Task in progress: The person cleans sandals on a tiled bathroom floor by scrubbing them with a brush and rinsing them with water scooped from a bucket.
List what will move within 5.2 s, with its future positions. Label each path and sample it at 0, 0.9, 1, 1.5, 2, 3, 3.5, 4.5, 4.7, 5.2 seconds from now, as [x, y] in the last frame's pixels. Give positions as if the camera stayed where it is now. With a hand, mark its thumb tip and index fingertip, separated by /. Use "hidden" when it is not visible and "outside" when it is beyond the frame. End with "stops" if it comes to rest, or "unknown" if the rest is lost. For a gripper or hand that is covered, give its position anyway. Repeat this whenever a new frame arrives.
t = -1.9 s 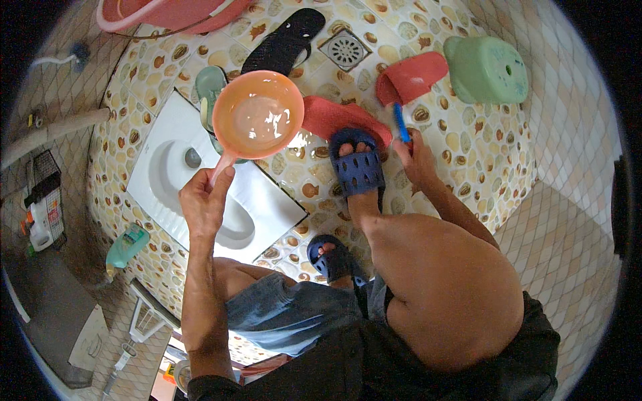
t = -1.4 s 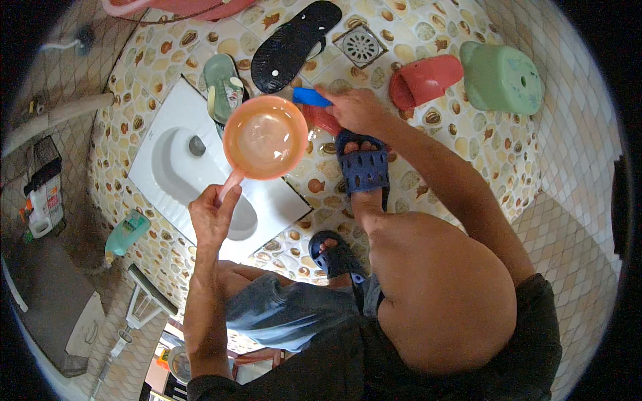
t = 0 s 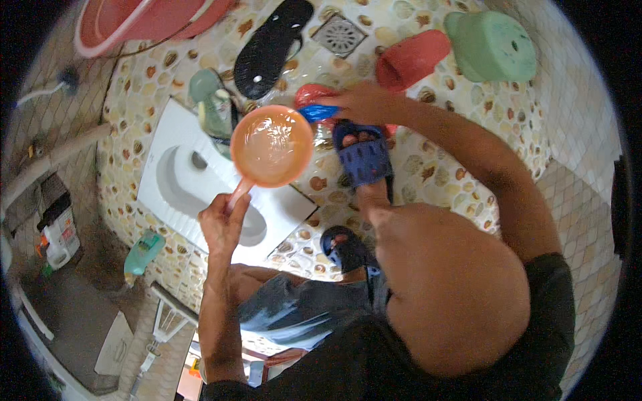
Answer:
orange plastic water scoop: [272, 147] [272, 140] [269, 140] [292, 128] [266, 127] [246, 118] [251, 96] [259, 122] [282, 127] [260, 123]
blue scrub brush: [320, 112] [318, 113] [321, 117] [344, 102] [308, 92] [329, 82] [354, 125] [307, 122] [341, 119] [307, 117]
left hand: [244, 197]/[236, 202] [242, 189]/[234, 196] [239, 188]/[232, 196] [259, 181]/[246, 186] [235, 180]/[227, 189] [220, 173]/[217, 187] [229, 154]/[221, 167] [232, 182]/[226, 193] [249, 187]/[235, 193] [237, 183]/[227, 192]
right hand: [334, 130]/[312, 109] [331, 118]/[315, 112] [334, 120]/[317, 114] [356, 110]/[344, 87] [336, 105]/[325, 85] [343, 99]/[348, 86] [369, 122]/[351, 94] [324, 130]/[306, 118] [336, 128]/[321, 102] [324, 129]/[310, 105]

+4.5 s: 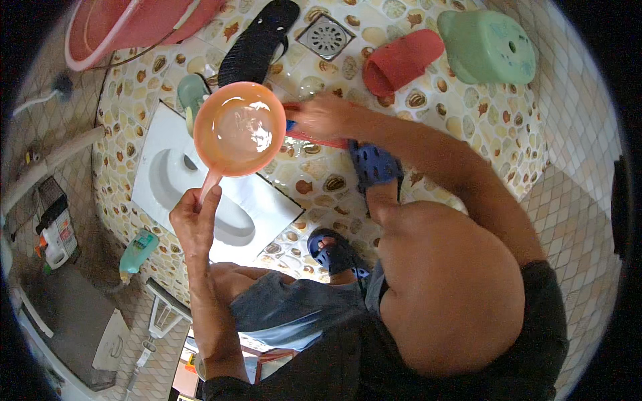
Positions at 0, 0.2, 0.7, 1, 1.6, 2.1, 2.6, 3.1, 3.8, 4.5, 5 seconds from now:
orange plastic water scoop: [240, 130] [261, 135] [240, 132] [251, 129] [231, 120] [230, 123] [240, 117] [246, 111] [242, 114] [300, 148] [286, 137]
blue scrub brush: [291, 126] [322, 124] [289, 122] [318, 121] [398, 37] [425, 64] [415, 29] [376, 57] [338, 84] [383, 124] [324, 57]
red slide sandal: [402, 61] [402, 61] [402, 61] [402, 61] [401, 63] [384, 67] [402, 58] [370, 81] [348, 93] stops
left hand: [215, 191]/[210, 200] [229, 195]/[217, 201] [219, 192]/[210, 199] [220, 188]/[212, 195] [209, 177]/[204, 189] [209, 181]/[205, 193] [216, 176]/[211, 188] [217, 170]/[211, 185] [212, 172]/[205, 184] [262, 204]/[252, 210] [260, 199]/[256, 209]
right hand: [308, 134]/[290, 122] [317, 133]/[300, 108] [306, 133]/[292, 110] [332, 130]/[322, 105] [394, 60]/[401, 56] [416, 67]/[411, 73] [421, 48]/[422, 43] [387, 79]/[382, 67] [369, 88]/[352, 63] [397, 137]/[399, 111] [349, 78]/[338, 55]

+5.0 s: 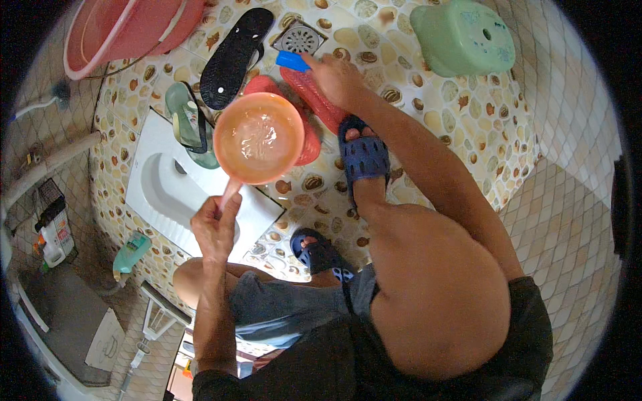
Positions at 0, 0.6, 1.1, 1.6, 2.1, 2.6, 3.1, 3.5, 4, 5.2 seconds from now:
orange plastic water scoop: [258, 139] [258, 105] [261, 93] [214, 116] [231, 109] [218, 114] [218, 116] [210, 118] [207, 121] [255, 105]
blue scrub brush: [294, 62] [333, 92] [330, 103] [327, 114] [283, 63] [313, 65] [348, 79] [314, 69] [296, 73] [308, 89]
left hand: [234, 198]/[232, 208] [240, 166]/[230, 174] [249, 153]/[238, 161] [206, 176]/[207, 189] [218, 171]/[218, 183] [211, 176]/[213, 189] [210, 179]/[211, 191] [203, 179]/[207, 192] [201, 182]/[204, 195] [242, 170]/[235, 175]
right hand: [319, 80]/[308, 59] [337, 99]/[334, 76] [312, 97]/[303, 67] [333, 116]/[324, 89] [305, 81]/[298, 61] [326, 83]/[324, 63] [346, 87]/[349, 63] [314, 74]/[314, 53] [310, 87]/[306, 65] [321, 103]/[321, 80]

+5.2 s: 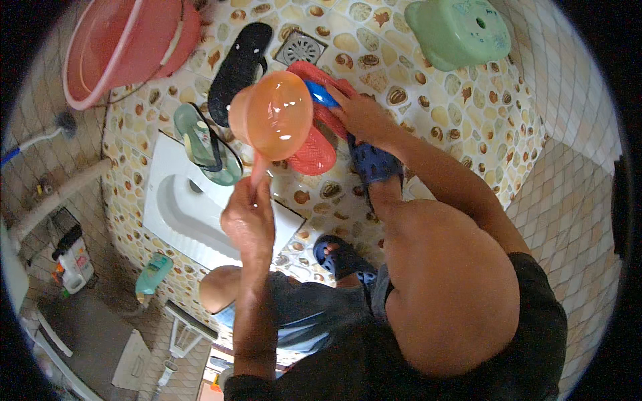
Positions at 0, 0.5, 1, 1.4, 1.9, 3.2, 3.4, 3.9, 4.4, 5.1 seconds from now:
orange plastic water scoop: [272, 116] [259, 110] [235, 116] [173, 92] [153, 32] [84, 17] [91, 23] [97, 28] [104, 26] [111, 29]
blue scrub brush: [321, 95] [335, 95] [305, 57] [302, 71] [308, 89] [429, 32] [435, 102] [349, 62] [359, 74] [344, 84]
red slide sandal: [325, 101] [325, 101] [325, 101] [325, 101] [325, 101] [364, 54] [370, 87] [371, 83] [358, 100] [355, 95]
left hand: [265, 182]/[258, 187] [254, 177]/[243, 183] [237, 180]/[232, 190] [179, 172]/[171, 173] [136, 126]/[125, 124] [61, 75]/[68, 71] [68, 73]/[74, 73] [84, 59]/[86, 65] [87, 57]/[94, 57] [89, 66]/[96, 63]
right hand: [336, 109]/[332, 85] [338, 104]/[334, 78] [327, 78]/[322, 56] [323, 90]/[316, 67] [319, 97]/[313, 77] [408, 33]/[403, 42] [426, 107]/[422, 116] [368, 71]/[363, 52] [367, 94]/[368, 80] [355, 99]/[347, 71]

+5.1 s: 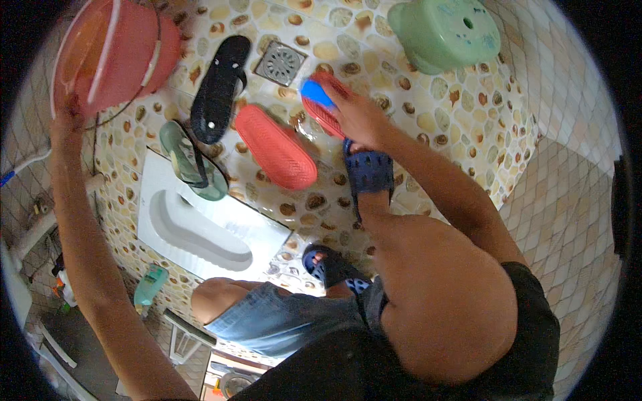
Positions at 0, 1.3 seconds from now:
blue scrub brush: [318, 94] [313, 77]
right hand: [330, 109]/[320, 80] [327, 95]/[322, 69]

